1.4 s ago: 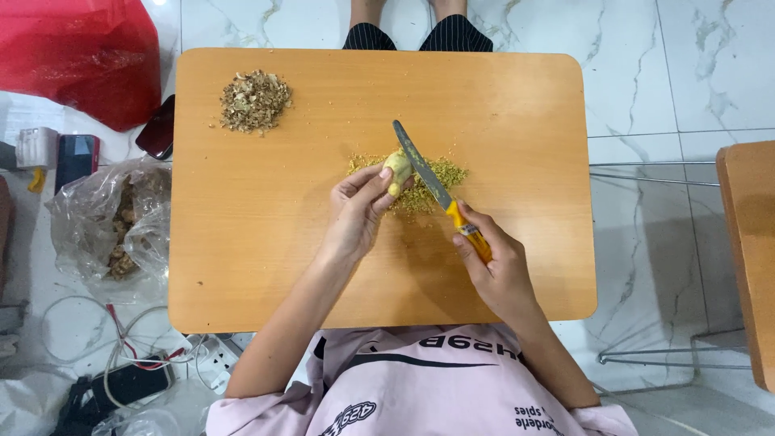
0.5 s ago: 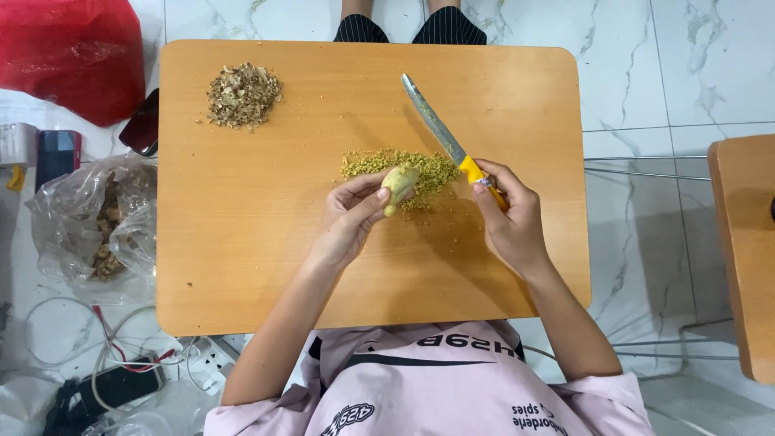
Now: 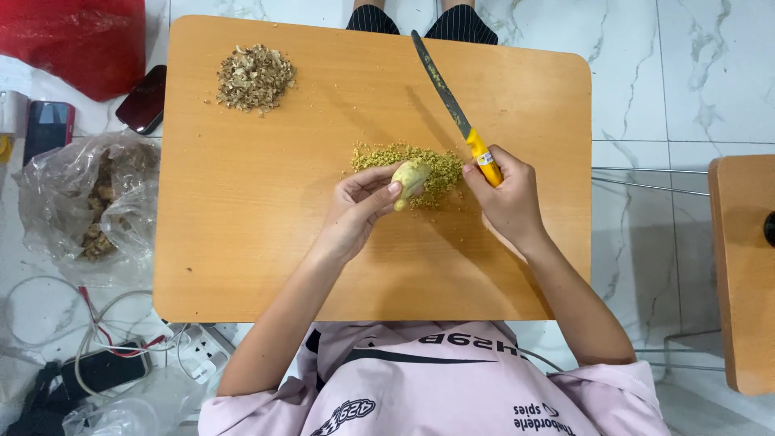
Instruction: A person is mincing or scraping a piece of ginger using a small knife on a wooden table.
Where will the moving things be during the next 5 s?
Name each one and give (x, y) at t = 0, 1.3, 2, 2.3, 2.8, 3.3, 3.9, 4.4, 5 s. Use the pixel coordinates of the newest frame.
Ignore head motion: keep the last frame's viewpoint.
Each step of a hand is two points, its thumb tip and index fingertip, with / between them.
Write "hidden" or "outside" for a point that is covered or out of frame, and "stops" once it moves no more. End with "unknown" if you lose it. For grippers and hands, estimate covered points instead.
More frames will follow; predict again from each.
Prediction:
small knife with yellow handle: (461, 120) (435, 177) (453, 213) (485, 222) (470, 153) (447, 158) (421, 187) (480, 202) (462, 207)
peeled piece of ginger: (409, 180) (415, 187) (398, 169) (393, 164) (417, 188) (418, 185) (393, 173) (389, 160) (389, 176)
left hand: (400, 187)/(402, 165) (408, 194)/(410, 172) (388, 175)/(393, 154) (381, 171)/(387, 150) (403, 192)/(413, 173) (403, 190)/(412, 171) (382, 176)/(388, 163) (374, 169)/(376, 151) (385, 179)/(384, 159)
right hand: (468, 170)/(468, 172) (450, 217)/(443, 196) (473, 253)/(468, 226) (505, 261)/(504, 235) (466, 201)/(466, 196) (457, 197)/(457, 180) (436, 224)/(437, 195) (498, 243)/(492, 218) (494, 229)/(463, 224)

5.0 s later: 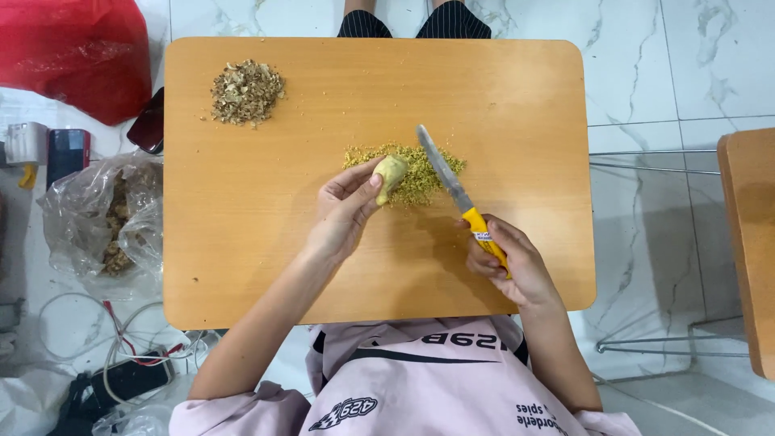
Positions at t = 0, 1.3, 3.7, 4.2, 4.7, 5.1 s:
small knife with yellow handle: (463, 201) (519, 216) (511, 227) (511, 227) (510, 219) (483, 243)
peeled piece of ginger: (390, 174) (306, 199) (294, 210) stops
left hand: (379, 178)/(378, 159) (296, 218)/(293, 186) unknown
right hand: (491, 223)/(460, 219) (549, 215)/(553, 207) unknown

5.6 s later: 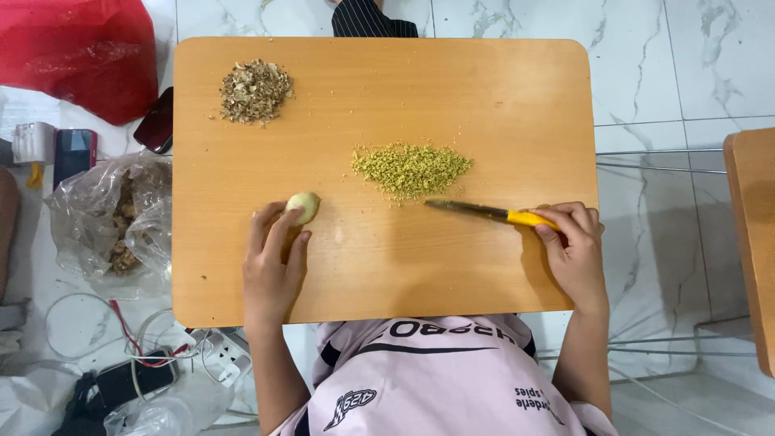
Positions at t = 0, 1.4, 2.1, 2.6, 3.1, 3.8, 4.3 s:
small knife with yellow handle: (498, 214) (406, 238) (579, 132) (571, 141) (589, 136) (524, 199) (511, 228)
peeled piece of ginger: (302, 207) (257, 257) (276, 257) (285, 257) stops
left hand: (303, 232)/(300, 209) (231, 267)/(231, 252) (253, 261)/(252, 246) (261, 260)/(262, 244) stops
right hand: (534, 224)/(528, 214) (445, 243)/(442, 234) (605, 165)/(600, 141) (587, 182)/(593, 154) (599, 178)/(608, 158) (537, 239)/(547, 218) (521, 272)/(531, 256)

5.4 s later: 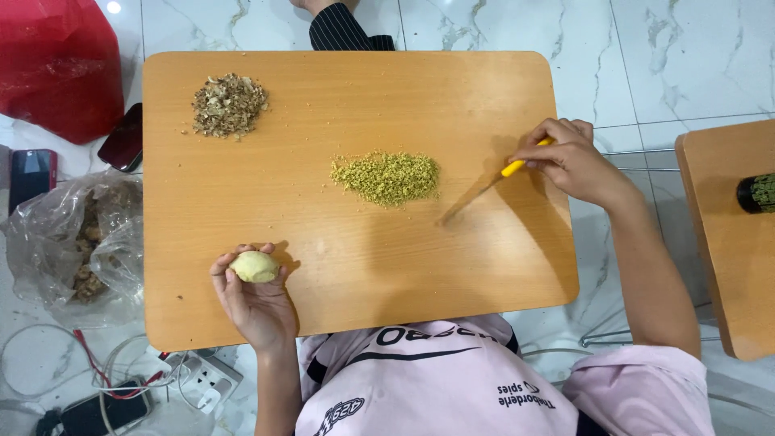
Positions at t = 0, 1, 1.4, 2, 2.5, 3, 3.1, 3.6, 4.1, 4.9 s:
small knife with yellow handle: (495, 178) (478, 159) (532, 259) (493, 252) (453, 126) (428, 107) (428, 134) (459, 64) (405, 76) (456, 83)
left hand: (231, 270)/(230, 255) (224, 275)/(227, 261) (228, 270)/(227, 256) (227, 271)/(227, 255) (220, 276)/(223, 262) (220, 275)/(226, 260) (219, 274)/(225, 260) (220, 278)/(224, 265) (223, 277)/(223, 262) (216, 277)/(219, 262)
right hand: (530, 165)/(513, 162) (512, 152)/(502, 146) (567, 237)/(540, 234) (530, 234)/(509, 229) (488, 135)/(480, 119) (463, 113)/(454, 100) (464, 133)/(455, 121) (494, 78)/(488, 66) (442, 82)/(433, 69) (490, 94)/(482, 86)

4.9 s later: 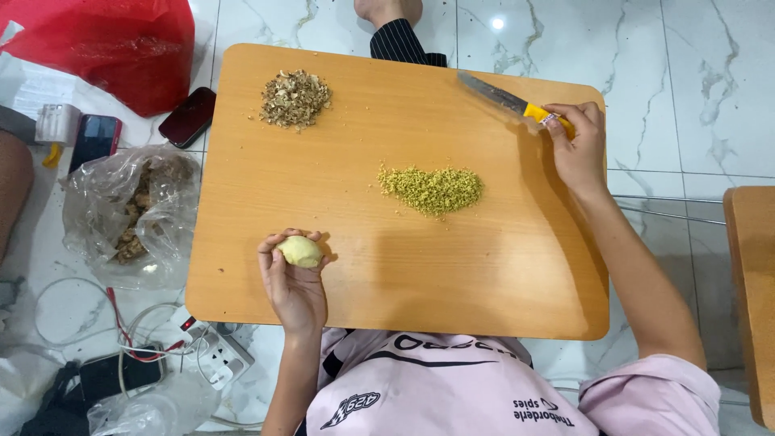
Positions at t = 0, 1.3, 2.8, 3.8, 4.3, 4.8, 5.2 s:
small knife with yellow handle: (517, 105) (417, 86) (446, 120) (493, 162) (493, 230) (475, 236) (446, 236)
peeled piece of ginger: (299, 252) (302, 249) (298, 256) (302, 255) (399, 254) (391, 243) (375, 222)
left hand: (274, 249)/(278, 237) (281, 249)/(283, 234) (273, 254)/(276, 241) (277, 253)/(280, 240) (409, 268)/(403, 250) (391, 257)/(396, 235) (374, 236)/(362, 226)
right hand: (549, 120)/(542, 111) (453, 84)/(444, 80) (477, 120)/(472, 112) (534, 167)/(524, 167) (517, 265)/(518, 254) (494, 258)/(489, 239) (470, 269)/(466, 249)

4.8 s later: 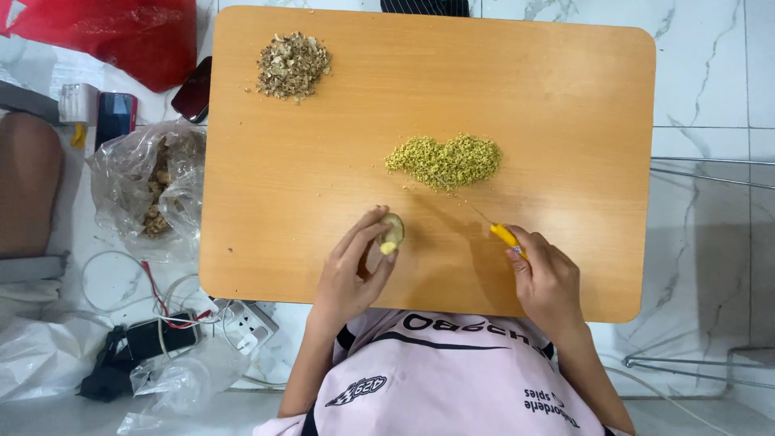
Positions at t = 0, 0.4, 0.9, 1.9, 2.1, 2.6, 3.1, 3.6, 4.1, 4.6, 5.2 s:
small knife with yellow handle: (487, 220) (455, 220) (434, 231) (429, 246) (434, 245) (435, 242) (447, 229) (355, 262) (341, 262) (371, 233) (442, 209)
peeled piece of ginger: (390, 233) (373, 209) (376, 222) (385, 216) (389, 217) (391, 219) (340, 229) (235, 262) (202, 297) (205, 291) (206, 288)
left hand: (390, 246)/(394, 225) (372, 224)/(359, 214) (392, 239)/(377, 247) (402, 229)/(374, 215) (409, 231)/(379, 212) (410, 243)/(383, 213) (371, 251)/(323, 218) (259, 295)/(209, 264) (217, 327)/(191, 304) (224, 324)/(188, 302) (223, 324)/(186, 294)
right hand: (507, 246)/(503, 224) (480, 257)/(477, 234) (459, 262)/(454, 237) (452, 273)/(434, 254) (457, 271)/(437, 250) (460, 267)/(442, 250) (471, 254)/(459, 233) (400, 286)/(367, 266) (377, 285)/(350, 270) (395, 270)/(382, 248) (452, 257)/(449, 237)

